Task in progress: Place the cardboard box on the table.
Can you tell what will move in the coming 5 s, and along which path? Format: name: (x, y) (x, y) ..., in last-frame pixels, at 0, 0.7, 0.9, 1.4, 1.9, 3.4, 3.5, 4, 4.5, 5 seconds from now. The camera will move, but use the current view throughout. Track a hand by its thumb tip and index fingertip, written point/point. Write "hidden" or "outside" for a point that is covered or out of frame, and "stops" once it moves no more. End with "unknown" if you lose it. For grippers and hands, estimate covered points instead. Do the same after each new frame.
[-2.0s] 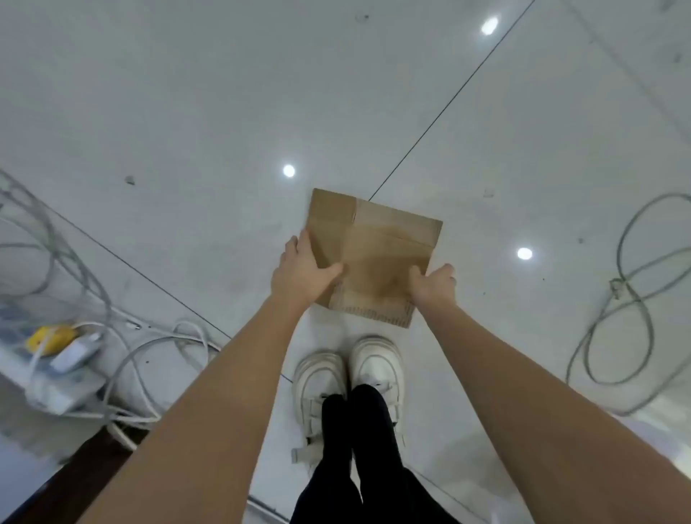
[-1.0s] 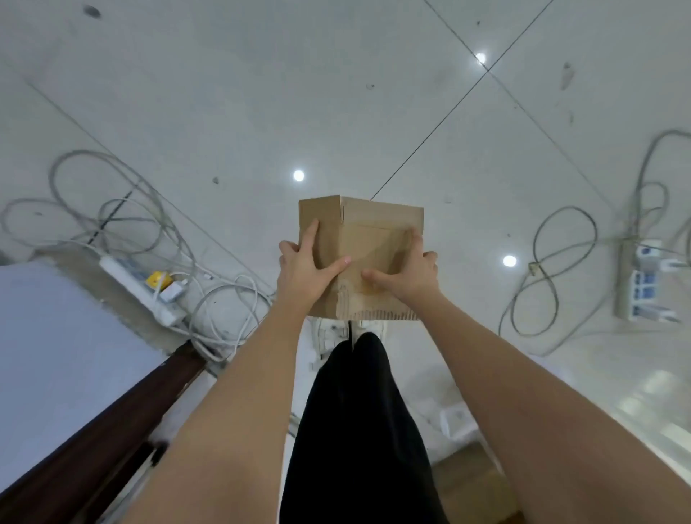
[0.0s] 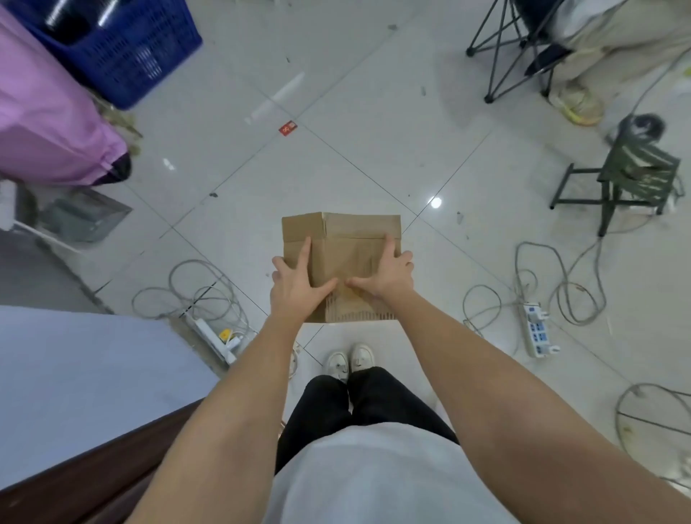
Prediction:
small brown cardboard box: (341, 267) (325, 207) (323, 165) (326, 57) (341, 4) outside outside outside outside outside
left hand: (338, 278)/(307, 237) (320, 215)/(289, 179) (318, 172)/(289, 140) (320, 64)/(292, 30) (337, 10)/outside outside outside outside outside outside
right hand: (346, 281)/(390, 235) (331, 232)/(370, 181) (329, 188)/(366, 144) (331, 81)/(364, 42) (346, 25)/outside outside outside outside outside outside

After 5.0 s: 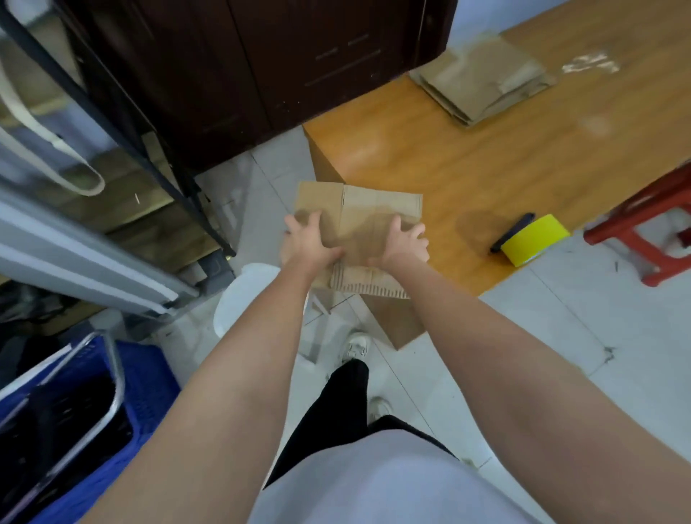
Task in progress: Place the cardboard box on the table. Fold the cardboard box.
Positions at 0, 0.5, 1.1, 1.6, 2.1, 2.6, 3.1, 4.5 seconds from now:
small brown cardboard box: (354, 238) (384, 171) (430, 189) (429, 182) (426, 173) (422, 172) (422, 174) (414, 172)
left hand: (345, 249)/(318, 211) (369, 172)/(356, 138) (415, 186)/(409, 157) (414, 178)/(408, 149) (410, 165)/(411, 145) (407, 161)/(412, 145) (403, 165)/(408, 146) (397, 159)/(413, 154)
right hand: (368, 261)/(399, 218) (386, 193)/(429, 175) (429, 206)/(474, 202) (427, 196)/(474, 194) (423, 188)/(450, 184) (422, 187)/(450, 186) (423, 190)/(447, 183) (422, 184)/(444, 179)

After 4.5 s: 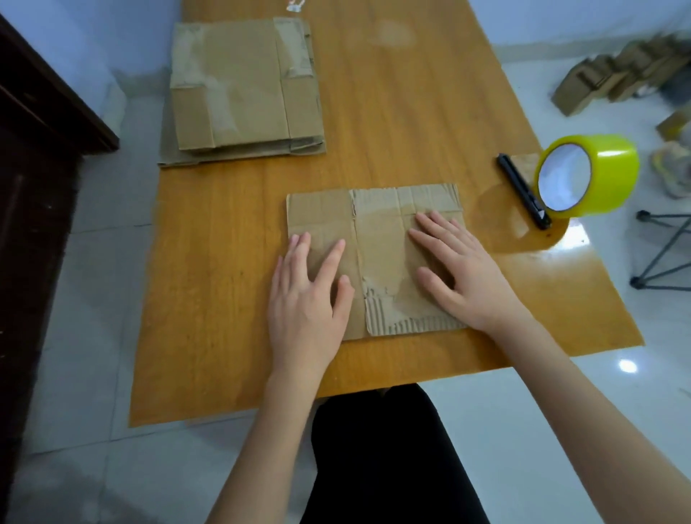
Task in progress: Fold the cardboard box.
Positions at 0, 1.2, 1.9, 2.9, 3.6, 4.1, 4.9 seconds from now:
small brown cardboard box: (375, 261) (385, 278) (387, 286) (378, 310) (385, 333) (380, 374) (376, 389)
left hand: (341, 274)/(335, 243) (351, 287)/(295, 243) (371, 341)/(250, 238) (322, 331)/(278, 256) (319, 358)/(265, 301) (275, 422)/(264, 255) (314, 442)/(243, 299)
right hand: (417, 263)/(410, 225) (442, 263)/(457, 230) (433, 295)/(503, 226) (478, 337)/(489, 287) (517, 341)/(473, 296) (578, 351)/(464, 289) (480, 400)/(483, 246)

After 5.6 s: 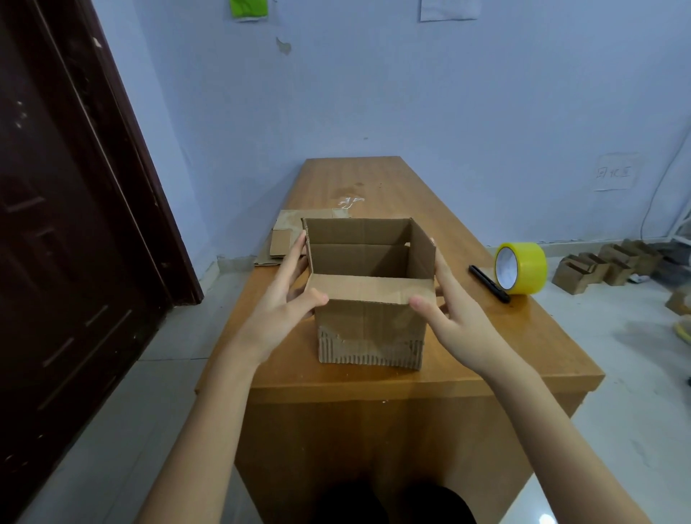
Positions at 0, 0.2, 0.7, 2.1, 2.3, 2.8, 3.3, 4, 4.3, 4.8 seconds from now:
left hand: (332, 288)/(306, 227) (335, 290)/(310, 224) (344, 299)/(330, 236) (329, 255)/(313, 229) (329, 264)/(308, 225) (335, 264)/(336, 236) (328, 257)/(308, 227) (333, 332)/(328, 292) (332, 336)/(331, 296) (332, 342)/(334, 311)
right hand: (407, 292)/(429, 236) (409, 298)/(432, 237) (404, 299)/(400, 257) (418, 263)/(437, 219) (417, 264)/(449, 203) (423, 266)/(418, 254) (423, 254)/(438, 236) (423, 317)/(419, 293) (418, 305)/(418, 305) (413, 297)/(416, 301)

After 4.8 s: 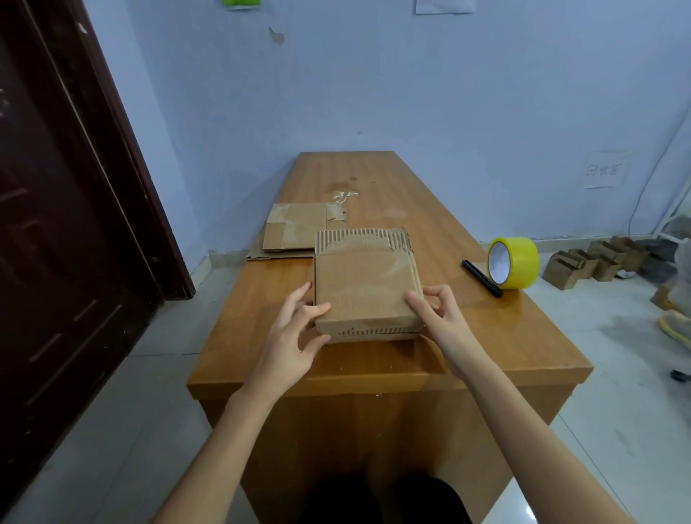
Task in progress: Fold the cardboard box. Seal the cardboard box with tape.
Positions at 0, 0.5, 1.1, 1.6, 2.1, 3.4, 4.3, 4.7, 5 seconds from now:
small brown cardboard box: (367, 285) (364, 299) (366, 300) (368, 300) (367, 300) (370, 305) (375, 306) (391, 297) (392, 294)
left hand: (326, 335)/(328, 305) (324, 359)/(317, 352) (338, 260)/(348, 264) (352, 282)/(347, 248) (365, 316)/(336, 255) (326, 279)/(327, 268) (345, 281)/(344, 274) (361, 276)/(359, 268) (362, 276)/(360, 267)
right hand: (407, 291)/(410, 295) (392, 349)/(404, 276) (393, 350)/(400, 276) (399, 254)/(406, 226) (399, 295)/(398, 263) (405, 273)/(411, 233) (505, 253)/(527, 238) (500, 247)/(528, 245) (500, 241)/(522, 240)

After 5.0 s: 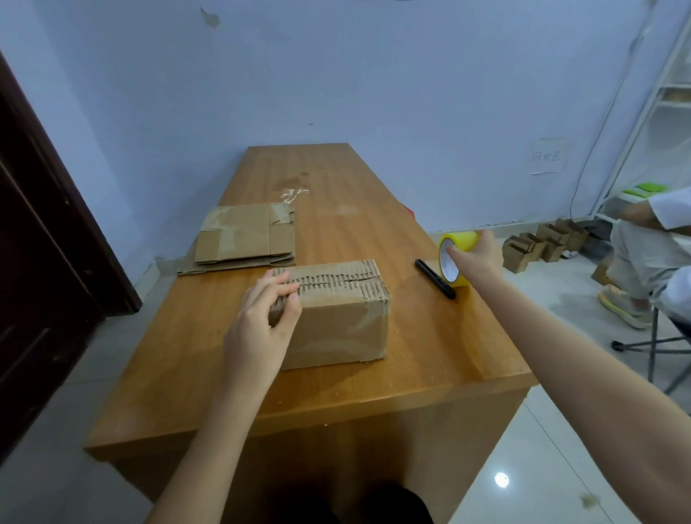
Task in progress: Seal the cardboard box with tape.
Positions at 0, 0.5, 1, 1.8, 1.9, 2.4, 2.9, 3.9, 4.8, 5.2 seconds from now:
small brown cardboard box: (331, 313) (329, 315) (312, 327) stops
yellow tape roll: (460, 258) (415, 154) (295, 192) (310, 204) (309, 203) (306, 203) (311, 203) (309, 205) (319, 231) (317, 241)
left hand: (297, 295)/(296, 283) (298, 294)/(300, 283) (294, 293)/(305, 281) (283, 238)/(304, 238) (286, 239)/(304, 239) (307, 247)/(312, 246) (312, 255)/(310, 252) (303, 251)/(303, 255) (235, 260)/(237, 276) (245, 269)/(247, 283)
right hand: (450, 239)/(472, 237) (425, 144)/(426, 125) (332, 179)/(314, 188) (343, 204)/(320, 198) (340, 204)/(320, 197) (338, 195)/(316, 195) (340, 197)/(319, 197) (342, 198)/(328, 199) (338, 209)/(333, 207) (331, 221)/(333, 209)

